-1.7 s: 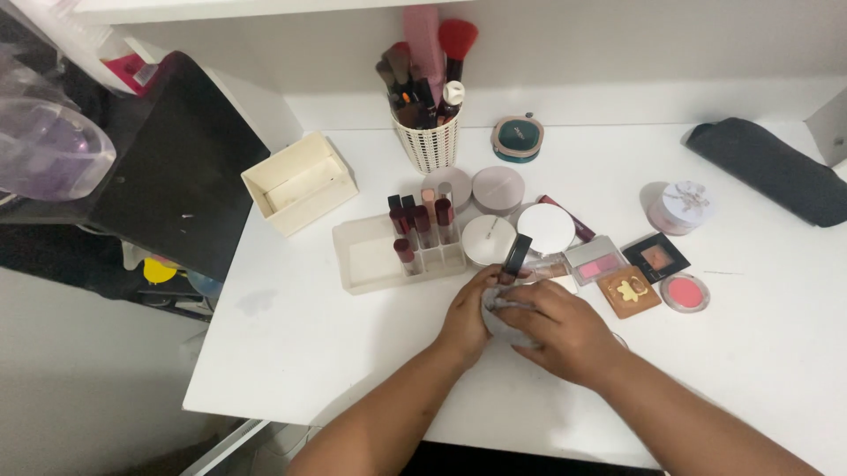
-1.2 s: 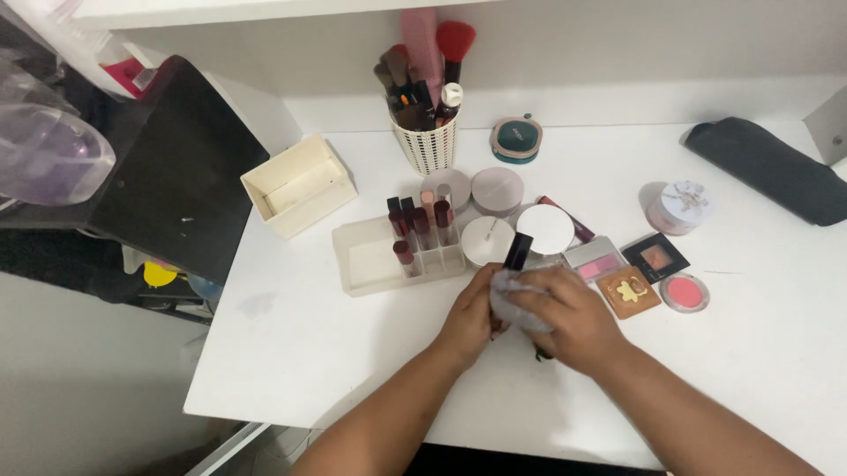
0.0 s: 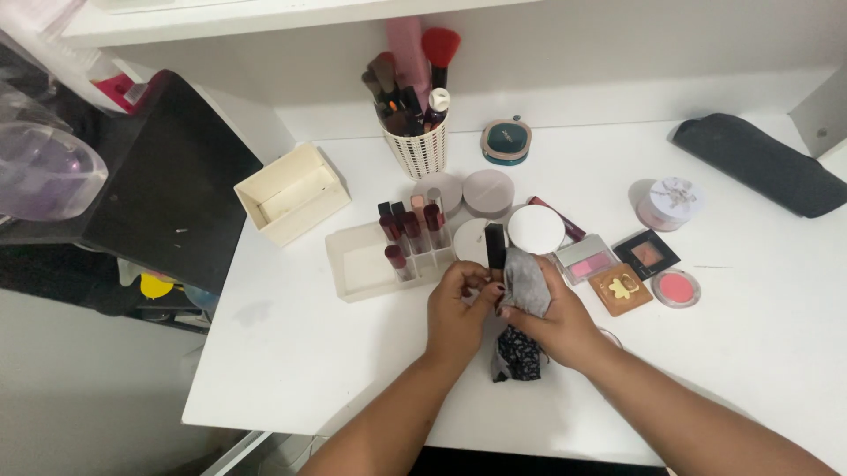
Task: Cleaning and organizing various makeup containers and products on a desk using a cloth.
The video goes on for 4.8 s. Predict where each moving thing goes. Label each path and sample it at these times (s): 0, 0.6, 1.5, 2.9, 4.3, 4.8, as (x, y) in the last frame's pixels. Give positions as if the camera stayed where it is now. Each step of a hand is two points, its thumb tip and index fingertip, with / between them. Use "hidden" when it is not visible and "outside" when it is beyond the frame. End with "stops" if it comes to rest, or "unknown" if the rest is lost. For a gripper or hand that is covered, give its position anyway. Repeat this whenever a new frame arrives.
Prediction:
gray cloth with dark floral pattern: (521, 317) (530, 320) (555, 268) (540, 318) (506, 320) (508, 332)
brown lip gloss with black cap: (496, 259) (480, 275) (509, 269) (535, 277) (471, 265) (455, 244)
left hand: (498, 285)/(486, 276) (475, 275)/(481, 258) (497, 291)/(493, 276) (503, 293)/(508, 290) (456, 268)/(477, 253) (444, 256)/(451, 237)
right hand: (505, 313)/(514, 261) (510, 320)/(506, 277) (559, 272)/(548, 238) (545, 297)/(533, 275) (512, 349)/(498, 293) (469, 250)/(452, 212)

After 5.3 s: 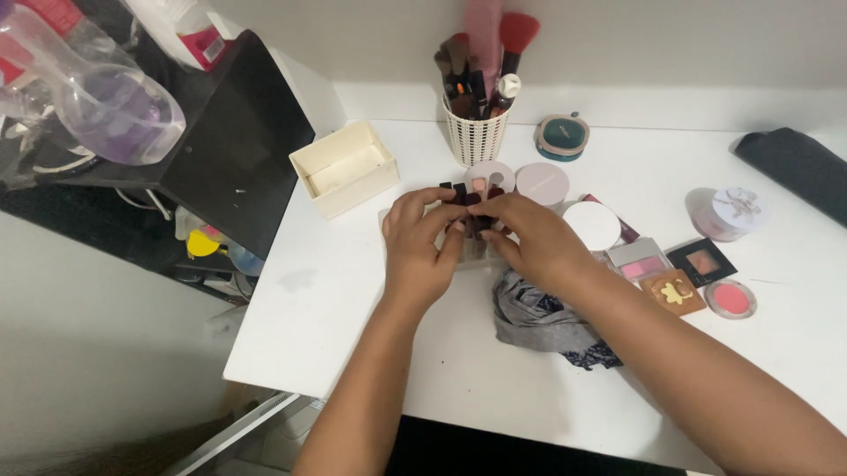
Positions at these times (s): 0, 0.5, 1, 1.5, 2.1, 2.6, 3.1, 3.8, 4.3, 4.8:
gray cloth with dark floral pattern: (545, 323) (545, 323) (545, 323) (545, 323) (545, 323) (545, 323) (545, 323) (576, 295) (583, 278) (572, 289)
brown lip gloss with black cap: (472, 227) (469, 232) (469, 239) stops
dark red lip tint tube: (614, 219) (614, 219) (614, 219) (618, 221) (622, 222) (634, 202) (581, 194) (538, 243) (563, 271) (555, 250)
left hand: (459, 228)/(464, 213) (453, 230)/(457, 206) (482, 234)/(489, 197) (634, 206)/(660, 161) (610, 206)/(598, 199) (618, 192)/(621, 146) (587, 214)/(590, 184) (523, 256)/(545, 236) (558, 283)/(563, 273) (549, 273)/(552, 262)
right hand: (486, 237)/(477, 207) (486, 248)/(474, 210) (497, 254)/(490, 212) (637, 195)/(644, 170) (613, 233)/(616, 214) (631, 218)/(631, 198) (597, 235)/(594, 197) (589, 274)/(594, 252) (591, 267)/(584, 234) (572, 287)/(561, 256)

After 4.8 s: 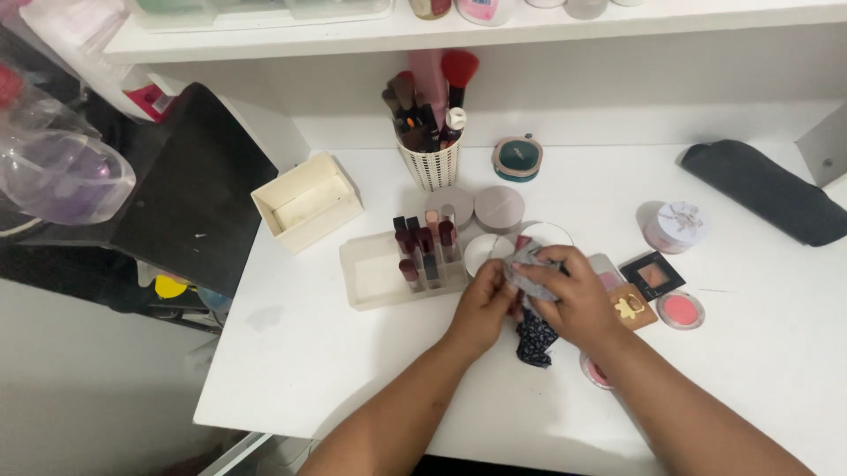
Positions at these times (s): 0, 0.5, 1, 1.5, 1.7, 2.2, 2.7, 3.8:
gray cloth with dark floral pattern: (535, 299) (534, 295) (542, 281) (546, 286) (556, 283) (530, 314) (564, 317) (550, 337)
dark red lip tint tube: (517, 262) (517, 232) (516, 258) (527, 250) (512, 241) (501, 235) (537, 269) (541, 268)
left hand: (514, 283)/(517, 272) (503, 248)/(516, 230) (517, 283)/(515, 247) (510, 268)/(511, 253) (501, 259)/(507, 238) (493, 254)/(504, 244) (536, 298)/(538, 282) (534, 303)/(540, 263)
right hand: (534, 297)/(520, 268) (530, 273)/(515, 248) (550, 261)/(536, 235) (563, 234)/(551, 223) (582, 232)/(567, 222) (548, 373)/(514, 316) (565, 282)/(575, 268) (538, 303)/(528, 287)

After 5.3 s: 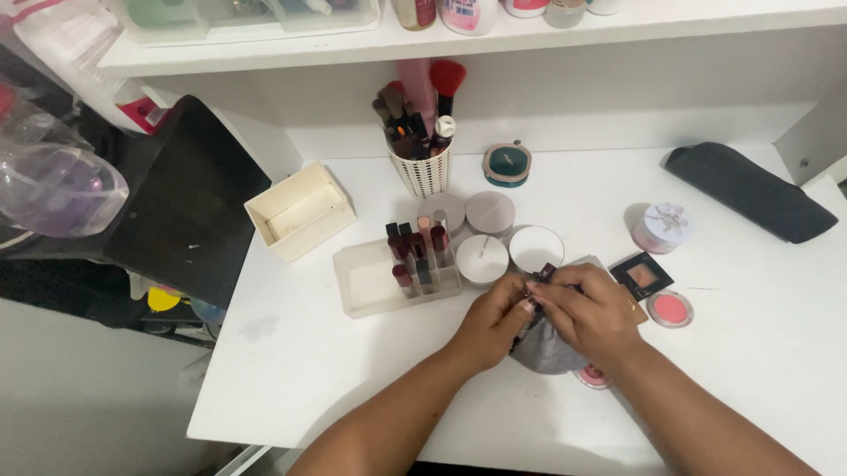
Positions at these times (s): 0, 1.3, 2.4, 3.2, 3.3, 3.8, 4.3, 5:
gray cloth with dark floral pattern: (545, 344) (550, 339) (518, 331) stops
dark red lip tint tube: (535, 288) (526, 306) (448, 257) (406, 244) stops
clear plastic lipstick organizer: (396, 274) (396, 274) (396, 274) (392, 268) (393, 268) (380, 262) (358, 252) (360, 254)
left hand: (530, 304)/(535, 297) (523, 297)/(535, 277) (413, 266)/(430, 230) (410, 304)/(351, 203) (402, 316)/(361, 210) (373, 308)/(351, 215) (356, 300)/(332, 211) (392, 244)/(349, 154)
right hand: (539, 296)/(539, 283) (559, 291)/(546, 258) (456, 267)/(449, 232) (454, 290)/(457, 206) (458, 300)/(454, 194) (440, 286)/(433, 188) (421, 274)/(412, 181) (498, 221)/(481, 177)

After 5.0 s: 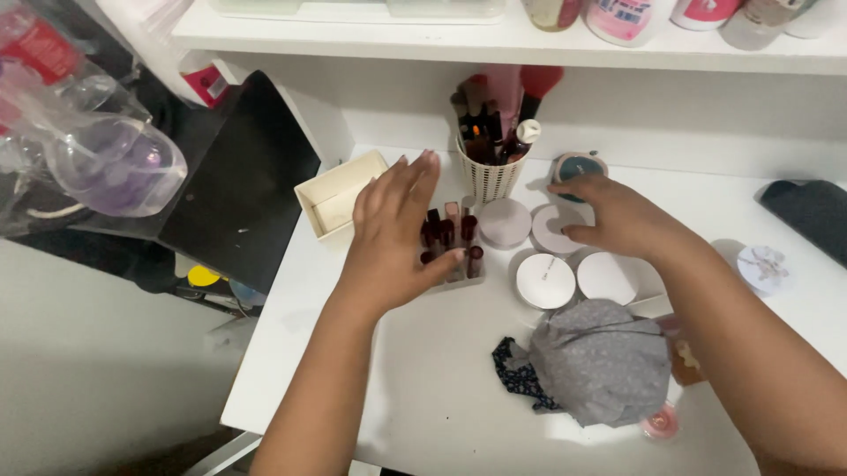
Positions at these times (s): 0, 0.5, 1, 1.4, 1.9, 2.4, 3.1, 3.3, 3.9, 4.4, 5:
clear plastic lipstick organizer: (426, 264) (426, 264) (426, 264) (426, 264) (426, 264) (426, 264) (426, 264) (416, 261) (410, 253) (420, 260) (426, 266)
round pale pink compact: (559, 227) (564, 227) (561, 228) (558, 230) (563, 230) (588, 230) (459, 295) (440, 297) (440, 291) (441, 292) (476, 298)
left hand: (462, 259)/(432, 157) (562, 266)/(585, 199) (559, 279)/(545, 210) (562, 285)/(538, 220) (572, 297)/(552, 225) (572, 249)/(543, 197) (443, 297)/(468, 280) (419, 291)/(450, 283) (405, 281)/(450, 278) (407, 278)/(456, 276) (437, 281)/(489, 277)
right hand: (569, 238)/(555, 187) (578, 263)/(564, 208) (579, 269)/(576, 199) (567, 271)/(556, 199) (567, 267)/(562, 204) (582, 267)/(596, 187) (510, 332)/(502, 290) (491, 299)/(475, 283) (472, 280)/(468, 270) (485, 274)/(475, 268) (542, 357)/(532, 341)

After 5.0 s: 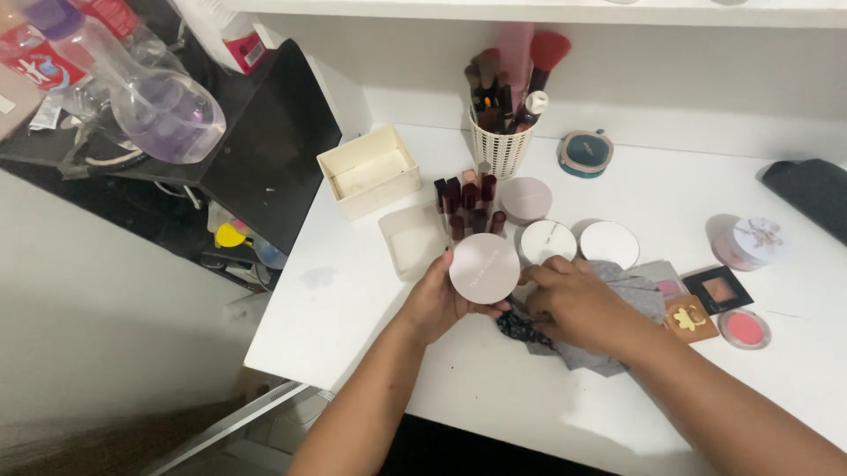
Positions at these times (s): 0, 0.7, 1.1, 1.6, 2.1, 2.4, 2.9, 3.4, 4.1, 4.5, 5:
gray cloth with dark floral pattern: (585, 321) (559, 319) (564, 320) (566, 324) (573, 312) (562, 328) (556, 333) (550, 337) (554, 335) (554, 333) (561, 328)
round pale pink compact: (484, 268) (515, 269) (523, 282) (529, 280) (517, 266) (521, 275) (527, 283) (520, 278) (521, 269) (531, 258) (533, 261)
left hand: (448, 248)/(497, 250) (484, 236)/(531, 261) (494, 249)/(541, 269) (504, 254)/(542, 261) (486, 242)/(529, 241) (496, 250)/(536, 252) (522, 275)/(534, 250) (517, 277)/(529, 247) (512, 264)/(517, 249) (495, 249)/(519, 240) (505, 256)/(519, 241)
right hand: (544, 329)/(535, 313) (548, 290)/(536, 278) (541, 305)/(538, 291) (549, 293)/(536, 275) (517, 341)/(506, 330) (568, 285)/(557, 270) (558, 291)/(543, 270) (522, 319)/(531, 273) (558, 291)/(550, 266) (559, 287)/(536, 268) (575, 276)/(555, 255)

